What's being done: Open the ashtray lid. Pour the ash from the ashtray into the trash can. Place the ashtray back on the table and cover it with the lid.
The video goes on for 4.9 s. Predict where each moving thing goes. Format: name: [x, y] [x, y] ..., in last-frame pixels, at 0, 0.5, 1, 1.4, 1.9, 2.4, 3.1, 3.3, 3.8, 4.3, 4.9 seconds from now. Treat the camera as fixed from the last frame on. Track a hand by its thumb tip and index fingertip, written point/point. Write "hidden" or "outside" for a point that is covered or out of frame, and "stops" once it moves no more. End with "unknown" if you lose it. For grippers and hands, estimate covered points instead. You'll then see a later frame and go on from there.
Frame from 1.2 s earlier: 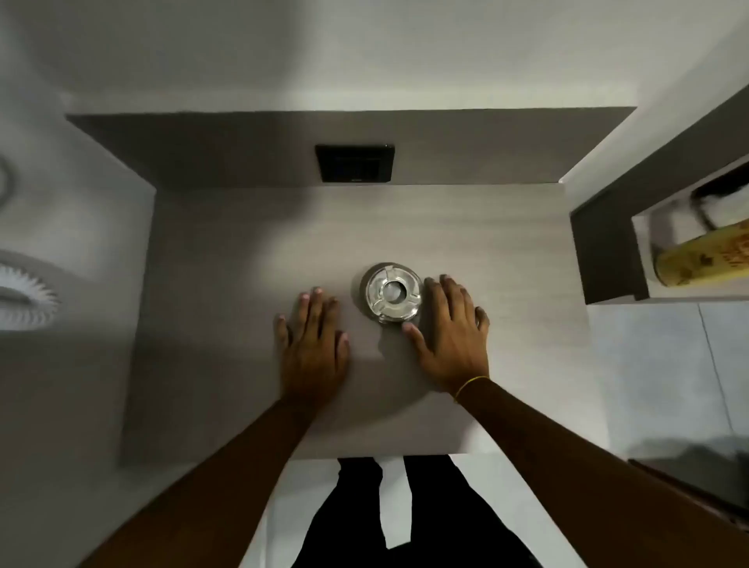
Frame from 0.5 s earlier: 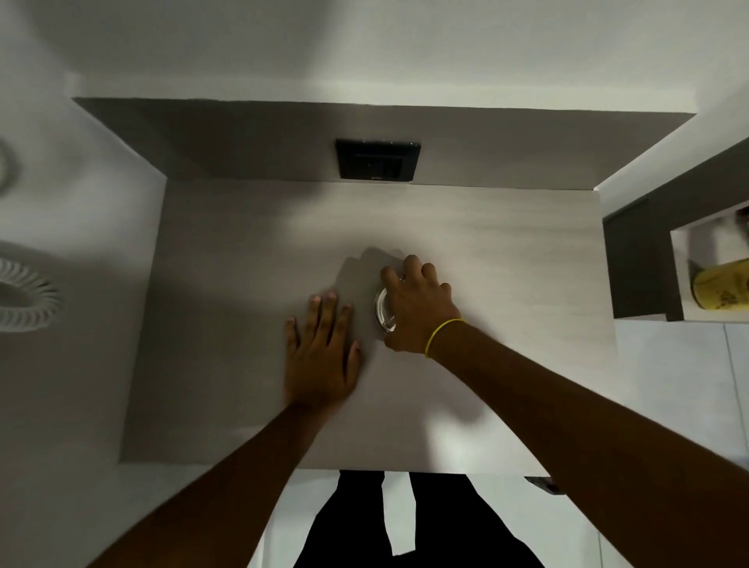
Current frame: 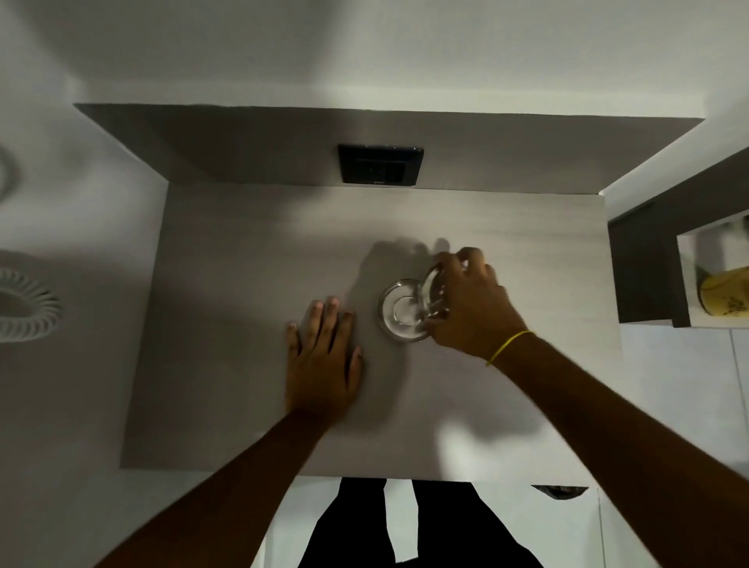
round metal ashtray lid with center hole: [442, 289] [473, 278] [480, 285] stops
round metal ashtray bowl: [406, 309] [406, 309] [416, 307] [650, 383] [649, 488] [582, 461] [567, 449] [566, 447] [597, 466] [672, 438] [422, 310]
left hand: [354, 347]/[343, 309] [354, 348]/[344, 311] [427, 424]/[437, 391] [575, 443]/[595, 415] [602, 452]/[627, 431] [611, 454]/[629, 430] [609, 452]/[627, 427] [605, 454]/[623, 428] [596, 457]/[624, 430] [557, 418]/[573, 369] [348, 334]/[328, 294]
right hand: [423, 328]/[437, 265] [457, 314]/[468, 254] [452, 307]/[439, 281] [655, 407]/[682, 381] [645, 500]/[679, 470] [584, 472]/[590, 441] [571, 462]/[570, 429] [573, 462]/[573, 426] [602, 480]/[629, 488] [689, 461]/[717, 472] [455, 319]/[458, 315]

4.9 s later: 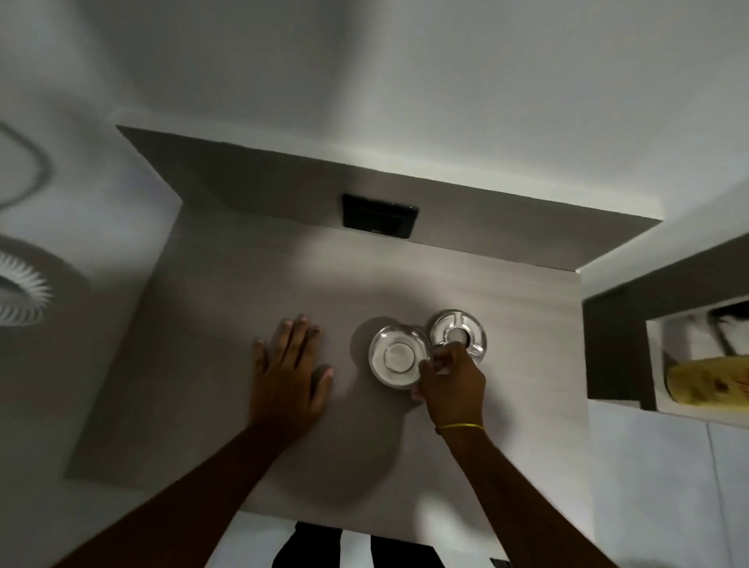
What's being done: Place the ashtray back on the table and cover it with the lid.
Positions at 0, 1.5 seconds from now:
round metal ashtray lid with center hole: [458, 336] [383, 353]
round metal ashtray bowl: [399, 356] [372, 357]
right hand: [430, 369]/[432, 365] [358, 385]/[372, 326]

